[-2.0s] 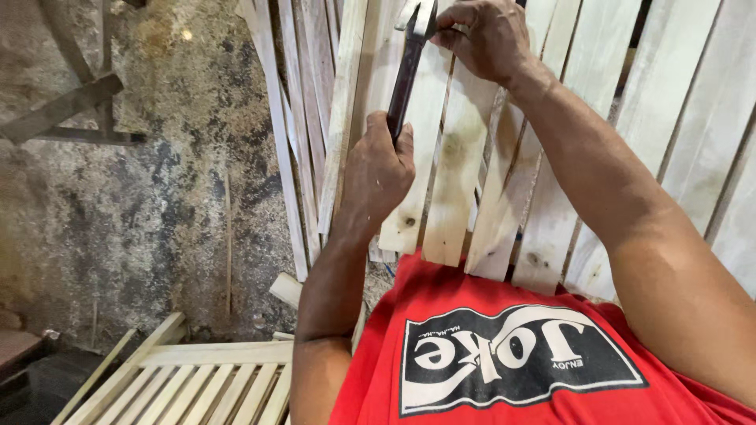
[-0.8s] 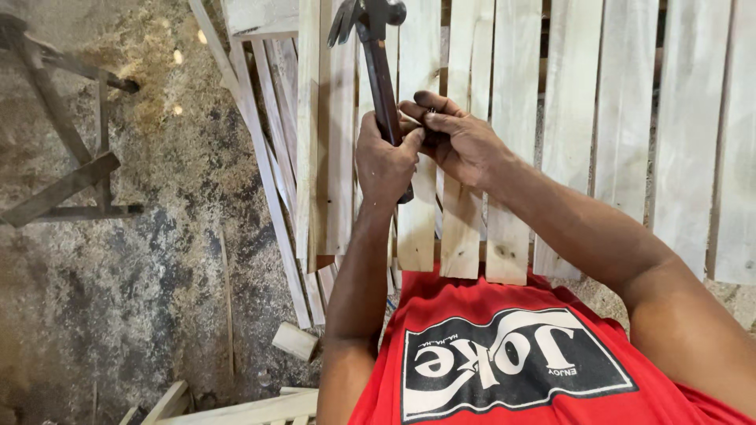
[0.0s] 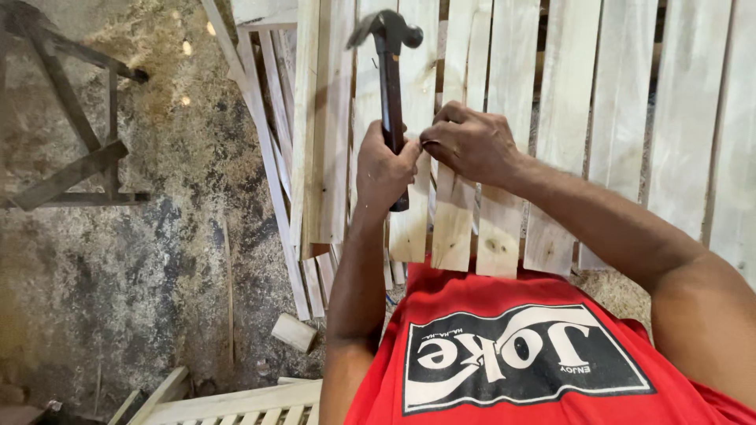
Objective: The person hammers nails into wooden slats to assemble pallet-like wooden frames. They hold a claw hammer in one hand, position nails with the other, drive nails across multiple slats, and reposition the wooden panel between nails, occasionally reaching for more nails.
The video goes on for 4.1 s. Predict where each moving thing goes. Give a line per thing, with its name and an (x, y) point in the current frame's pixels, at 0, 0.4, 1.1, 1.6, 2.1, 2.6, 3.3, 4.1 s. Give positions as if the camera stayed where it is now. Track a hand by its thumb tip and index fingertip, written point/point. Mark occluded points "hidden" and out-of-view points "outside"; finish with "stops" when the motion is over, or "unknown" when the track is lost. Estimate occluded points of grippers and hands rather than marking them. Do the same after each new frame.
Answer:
claw hammer with dark handle: (391, 97) (357, 110) (374, 100) (391, 104) (401, 107) (433, 104) (404, 103) (431, 87)
bunch of nails: hidden hidden hidden hidden (466, 107) (477, 150) hidden hidden
thin steel nail: (422, 143) (417, 50) (411, 59) stops
thin steel nail: hidden hidden hidden hidden hidden (471, 150) (465, 47) (451, 55)
left hand: (417, 139)/(402, 134) (393, 143)/(378, 144) (395, 140)/(381, 144) (400, 133)/(382, 135) (434, 150)/(414, 143) (466, 148)/(448, 140) (440, 136)/(426, 137) (437, 132)/(416, 128)
right hand: (430, 150)/(429, 136) (419, 52)/(420, 44) (412, 62)/(415, 54) (412, 61)/(414, 54) (475, 103)/(458, 90) (491, 134)/(475, 120) (464, 43)/(465, 37) (451, 59)/(456, 53)

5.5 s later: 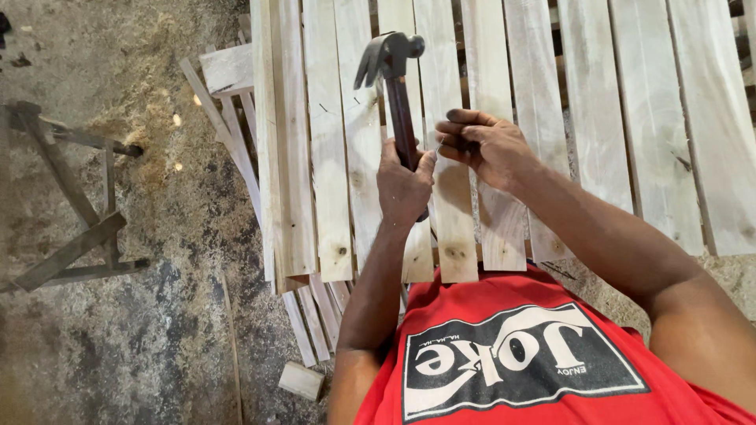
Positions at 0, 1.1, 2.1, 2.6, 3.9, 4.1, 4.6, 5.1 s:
claw hammer with dark handle: (399, 116) (382, 128) (406, 115) (448, 105) (420, 126) (428, 123) (462, 91) (439, 106)
bunch of nails: (465, 142) hidden hidden (489, 149) (505, 59) (502, 61) stops
left hand: (432, 150)/(414, 145) (414, 154)/(402, 157) (421, 153)/(403, 153) (480, 142)/(459, 135) (452, 158)/(438, 158) (457, 152)/(443, 156) (474, 132)/(454, 134) (465, 137)/(445, 142)
right hand: (462, 128)/(449, 121) (439, 77)/(443, 69) (448, 76)/(446, 66) (490, 124)/(479, 111) (479, 67)/(481, 64) (477, 70)/(479, 65) (470, 74)/(472, 67) (480, 62)/(479, 55)

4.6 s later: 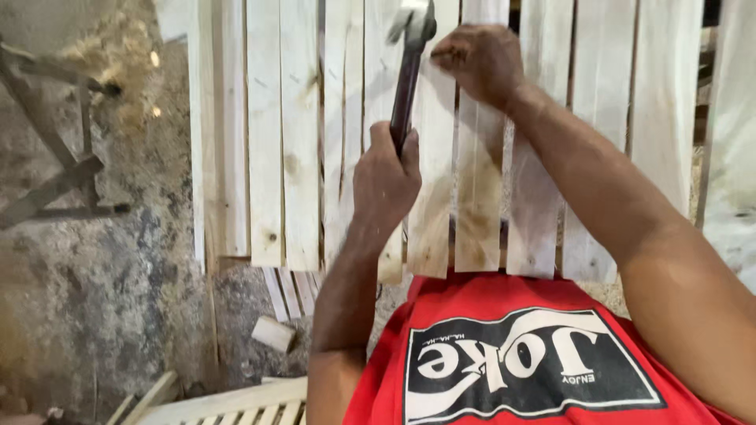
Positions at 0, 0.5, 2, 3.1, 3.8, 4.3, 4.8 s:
claw hammer with dark handle: (405, 89) (385, 99) (419, 88) (444, 95) (477, 66) (489, 75) (480, 95)
bunch of nails: (466, 49) (464, 49) hidden hidden (511, 123) (532, 125) hidden
thin steel nail: hidden hidden (480, 38) (470, 51) hidden hidden hidden
left hand: (415, 135)/(395, 133) (409, 137)/(391, 139) (451, 126)/(435, 121) (455, 133)/(431, 126) (508, 118)/(483, 102) (517, 126)/(494, 115) (509, 140)/(488, 128)
right hand: (434, 59)/(437, 52) (445, 48)/(445, 39) (483, 38)/(488, 27) (473, 52)/(476, 45) (518, 96)/(496, 85) (545, 107)/(523, 93) (512, 148)/(511, 133)

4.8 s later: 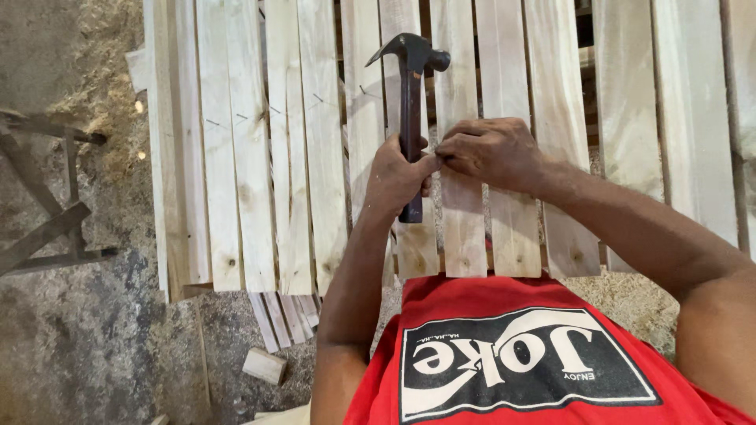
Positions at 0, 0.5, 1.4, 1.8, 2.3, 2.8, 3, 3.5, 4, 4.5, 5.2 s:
claw hammer with dark handle: (410, 118) (382, 118) (410, 110) (417, 103) (413, 115) (412, 115) (430, 125) (448, 145) (433, 165) (427, 173) (426, 176)
bunch of nails: hidden hidden hidden hidden hidden (493, 76) (511, 76) (565, 48) hidden hidden (534, 49)
thin steel nail: (437, 156) (471, 51) (448, 68) stops
thin steel nail: hidden hidden hidden hidden hidden hidden hidden hidden (548, 30) (510, 68) (502, 57)
left hand: (440, 155)/(423, 146) (420, 143)/(400, 152) (431, 146)/(414, 150) (431, 144)/(412, 138) (426, 149)/(405, 142) (434, 154)/(417, 155) (452, 160)/(432, 161) (459, 178)/(442, 170) (446, 195)/(435, 195) (439, 208)/(425, 199) (440, 211)/(427, 208)
right hand: (446, 162)/(442, 149) (474, 54)/(474, 47) (448, 70)/(452, 61) (449, 73)/(454, 66) (450, 75)/(455, 71) (486, 61)/(478, 42) (515, 65)/(504, 52) (570, 21)/(562, 25) (554, 21)/(555, 23) (517, 69)/(529, 61) (505, 57)/(508, 52)

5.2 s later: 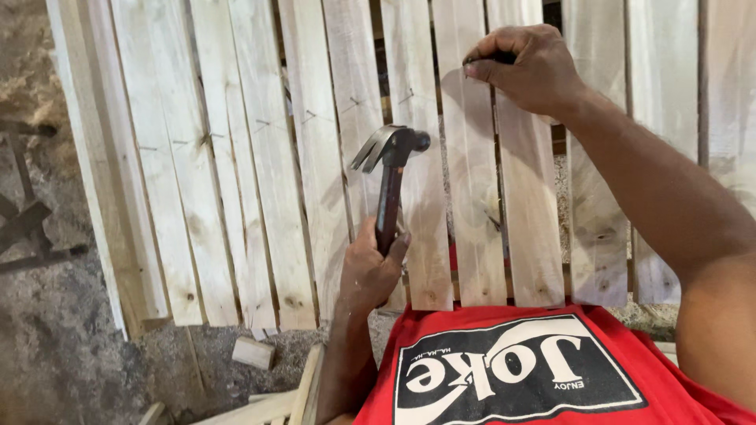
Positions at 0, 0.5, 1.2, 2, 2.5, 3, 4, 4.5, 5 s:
claw hammer with dark handle: (390, 198) (391, 196) (428, 145) (425, 175) (459, 126) (455, 121) (439, 153) (471, 123) (498, 118)
bunch of nails: (502, 57) (495, 63) (488, 71) (566, 65) (508, 162) (521, 124) (549, 43) hidden hidden
thin steel nail: hidden hidden hidden hidden hidden (495, 171) (515, 61) (506, 63) (505, 64)
left hand: (405, 236)/(393, 231) (406, 232)/(394, 227) (440, 170)/(417, 162) (438, 209)/(415, 202) (498, 179)/(472, 163) (491, 173)/(469, 157) (475, 192)/(451, 186) (489, 172)/(465, 164) (502, 165)/(473, 155)
right hand: (471, 66)/(474, 59) (463, 71)/(469, 60) (463, 77)/(470, 69) (569, 31)/(551, 30) (510, 147)/(486, 122) (502, 168)/(493, 155) (520, 55)/(519, 47) (508, 63)/(512, 50) (505, 65)/(510, 55)

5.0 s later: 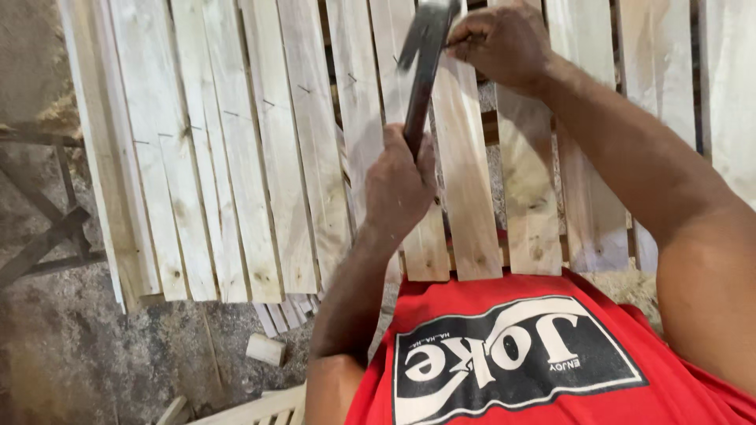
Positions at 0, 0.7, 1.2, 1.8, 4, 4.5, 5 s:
claw hammer with dark handle: (421, 97) (408, 144) (410, 141) (412, 145) (456, 168) (479, 177) (479, 177)
thin steel nail: hidden (545, 29) (529, 26) (512, 24) hidden hidden hidden
left hand: (427, 141)/(404, 134) (419, 180)/(399, 173) (421, 178)/(401, 175) (426, 178)/(406, 177) (446, 204)/(433, 185) outside outside
right hand: (449, 52)/(454, 43) (569, 4)/outside (543, 41)/(547, 33) (521, 19)/(522, 10) (718, 318)/(714, 321) outside outside

